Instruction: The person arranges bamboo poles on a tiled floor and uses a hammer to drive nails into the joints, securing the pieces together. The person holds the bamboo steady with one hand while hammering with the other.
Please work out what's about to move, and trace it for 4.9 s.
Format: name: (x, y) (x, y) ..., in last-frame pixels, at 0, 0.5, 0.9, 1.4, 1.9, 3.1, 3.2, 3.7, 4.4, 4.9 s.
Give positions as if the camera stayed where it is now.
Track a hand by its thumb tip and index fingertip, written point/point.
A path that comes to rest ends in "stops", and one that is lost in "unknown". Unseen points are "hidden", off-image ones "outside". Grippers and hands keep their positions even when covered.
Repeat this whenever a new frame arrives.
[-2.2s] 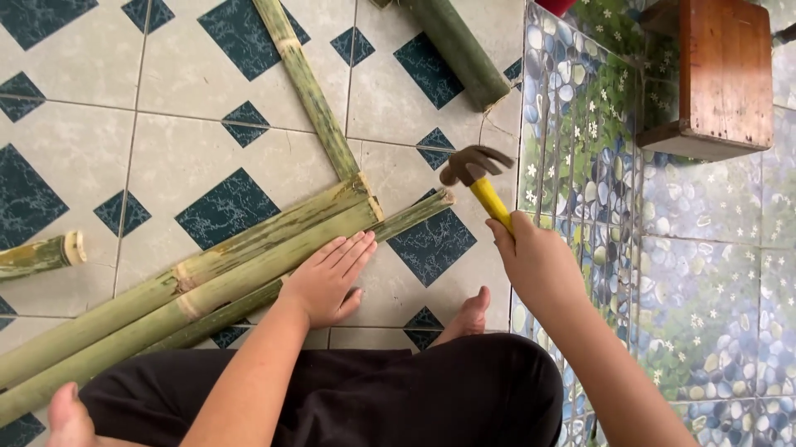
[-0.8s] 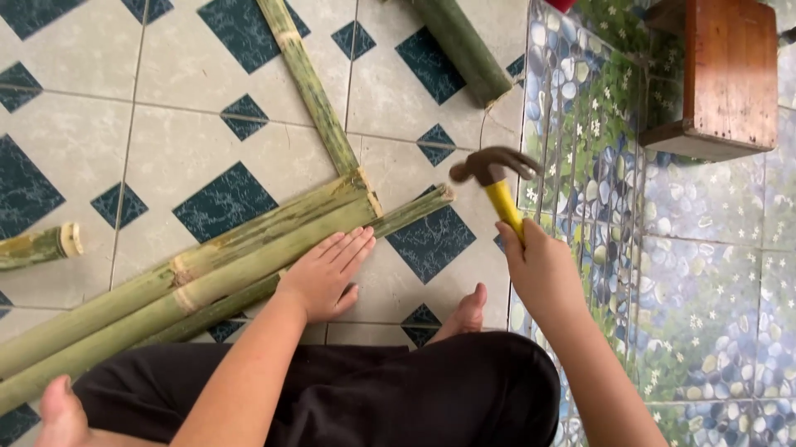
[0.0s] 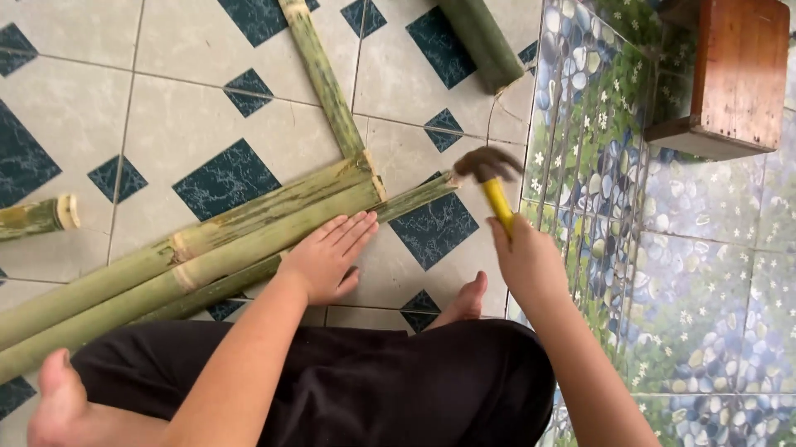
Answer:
claw hammer with yellow and black handle: (509, 223) (503, 235) (526, 217) (510, 210) (517, 213) (536, 313) (534, 313) (532, 303) (530, 302) (510, 257)
narrow dark green bamboo slat: (264, 268) (268, 274) (266, 271) (265, 267) (266, 269) (272, 261) (275, 255) (275, 255) (265, 261) (266, 268)
left hand: (357, 276)/(374, 228) (359, 276)/(376, 228) (358, 275)/(376, 228) (358, 271)/(374, 222) (357, 272)/(374, 223) (357, 227)/(363, 205) (358, 223)/(363, 207) (363, 224)/(360, 215) (352, 226)/(359, 221) (358, 228)/(394, 207)
right hand: (495, 220)/(512, 246) (486, 230)/(505, 251) (509, 217)/(523, 246) (500, 208)/(518, 233) (496, 212)/(516, 237) (520, 296)/(536, 301) (514, 294)/(534, 298) (510, 286)/(533, 289) (506, 280)/(529, 284) (484, 246)/(505, 248)

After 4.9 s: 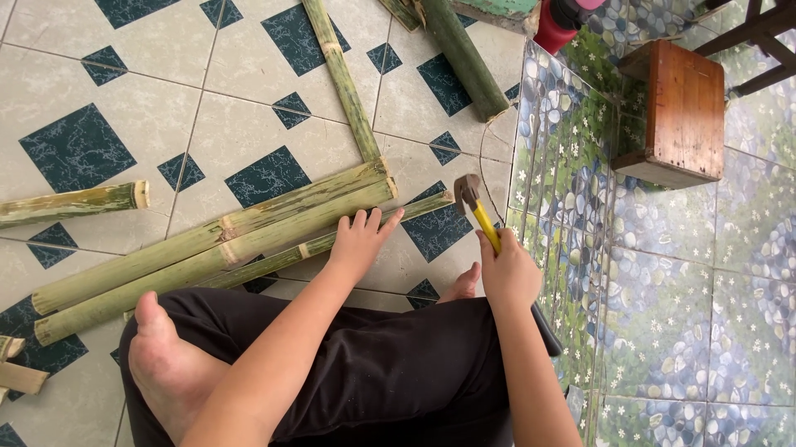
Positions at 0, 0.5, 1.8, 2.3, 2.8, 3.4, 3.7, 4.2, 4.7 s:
claw hammer with yellow and black handle: (500, 248) (491, 240) (501, 236) (496, 219) (490, 225) (523, 288) (525, 295) (521, 285) (503, 269)
narrow dark green bamboo slat: (291, 256) (293, 259) (280, 259) (283, 257) (284, 260) (273, 259) (265, 260) (220, 216) (216, 227)
left hand: (371, 228)/(404, 208) (394, 233)/(371, 214) (392, 230)/(403, 200) (390, 228)/(405, 197) (389, 228)/(405, 197) (379, 212)/(388, 183) (395, 203)/(399, 169) (369, 161)/(379, 124) (339, 186)/(347, 154)
right hand: (479, 237)/(496, 243) (472, 228)/(484, 238) (485, 228)/(495, 244) (478, 215)/(493, 240) (472, 221)/(489, 242) (506, 276)/(521, 283) (507, 279)/(524, 285) (505, 277)/(521, 289) (484, 259)/(502, 266)

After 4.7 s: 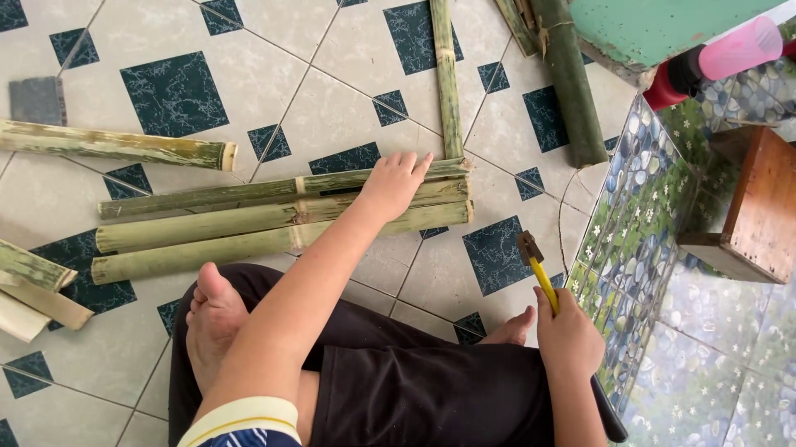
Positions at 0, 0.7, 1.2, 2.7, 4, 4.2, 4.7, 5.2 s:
claw hammer with yellow and black handle: (556, 308) (546, 279) (527, 185) (513, 174) (529, 181) (502, 187) (534, 166) (487, 208)
left hand: (411, 180)/(428, 152) (426, 197)/(415, 153) (416, 190)/(408, 148) (415, 187)/(407, 147) stops
right hand: (541, 292)/(554, 304) (530, 266)/(542, 282) (515, 173)/(517, 204) (505, 169)/(510, 193) (510, 170)/(517, 194) (494, 181)/(502, 203) (511, 157)/(520, 188) (484, 199)/(490, 215)

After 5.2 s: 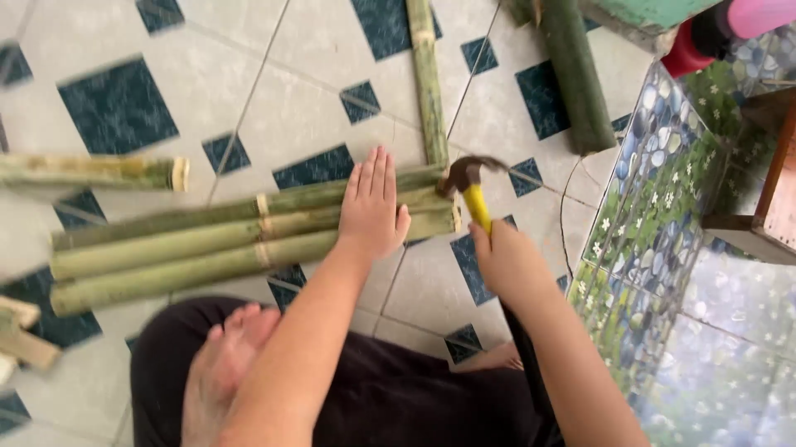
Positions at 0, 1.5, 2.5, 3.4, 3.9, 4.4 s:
claw hammer with yellow and black handle: (488, 236) (495, 206) (508, 208) (491, 210) (515, 217) (510, 220)
left hand: (402, 207)/(392, 157) (408, 175)/(393, 173) (409, 163)/(395, 164) (409, 158)/(392, 157) (406, 164)/(392, 163) (408, 170)/(395, 170)
right hand: (482, 227)/(492, 242) (486, 194)/(489, 216) (498, 198)/(505, 224) (481, 202)/(498, 229) (493, 210)/(511, 241) (494, 214)/(501, 245)

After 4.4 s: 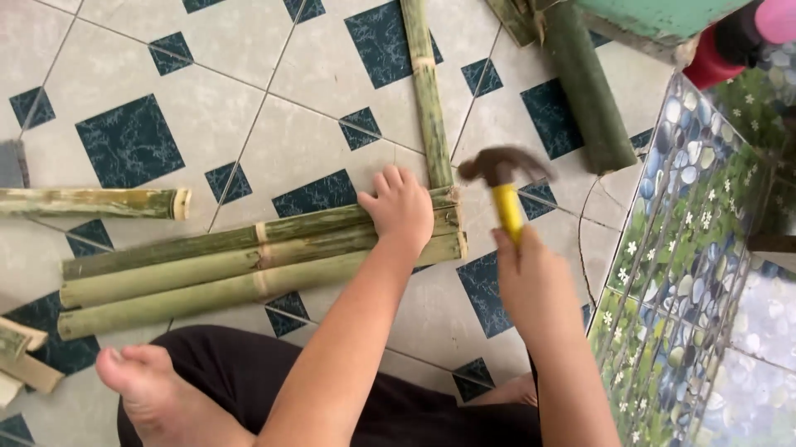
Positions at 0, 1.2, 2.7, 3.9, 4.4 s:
claw hammer with yellow and black handle: (516, 238) (508, 249) (513, 244) (514, 255) (483, 254)
right hand: (498, 232)/(507, 264) (495, 237)/(504, 264) (491, 241)/(507, 265) (481, 246)/(503, 269) (469, 255)/(486, 275)

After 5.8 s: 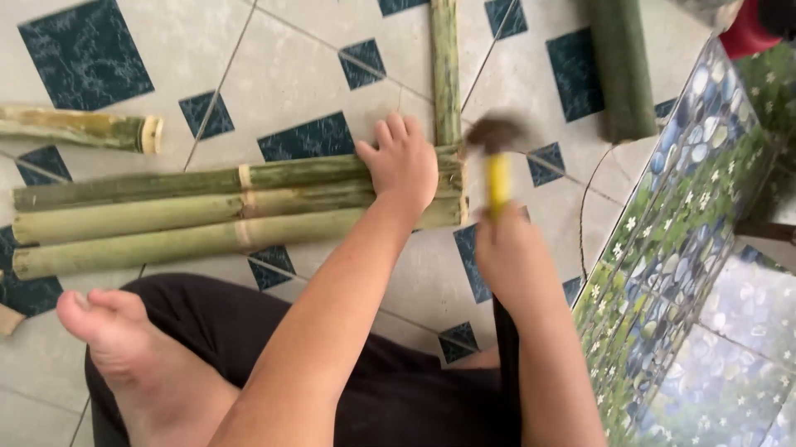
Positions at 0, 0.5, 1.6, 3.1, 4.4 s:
claw hammer with yellow and black handle: (500, 214) (539, 223) (527, 222) (606, 234) (578, 226)
narrow dark green bamboo slat: (235, 178) (232, 164) (234, 184) (232, 194) (236, 182)
left hand: (415, 139)/(406, 136) (419, 131)/(410, 132) (418, 143)/(407, 143) (419, 188)/(414, 161) (417, 217)/(422, 173)
right hand: (499, 204)/(508, 222) (512, 208)/(520, 233) (497, 217)/(517, 241) (609, 203)/(598, 210) (557, 225)/(569, 209)

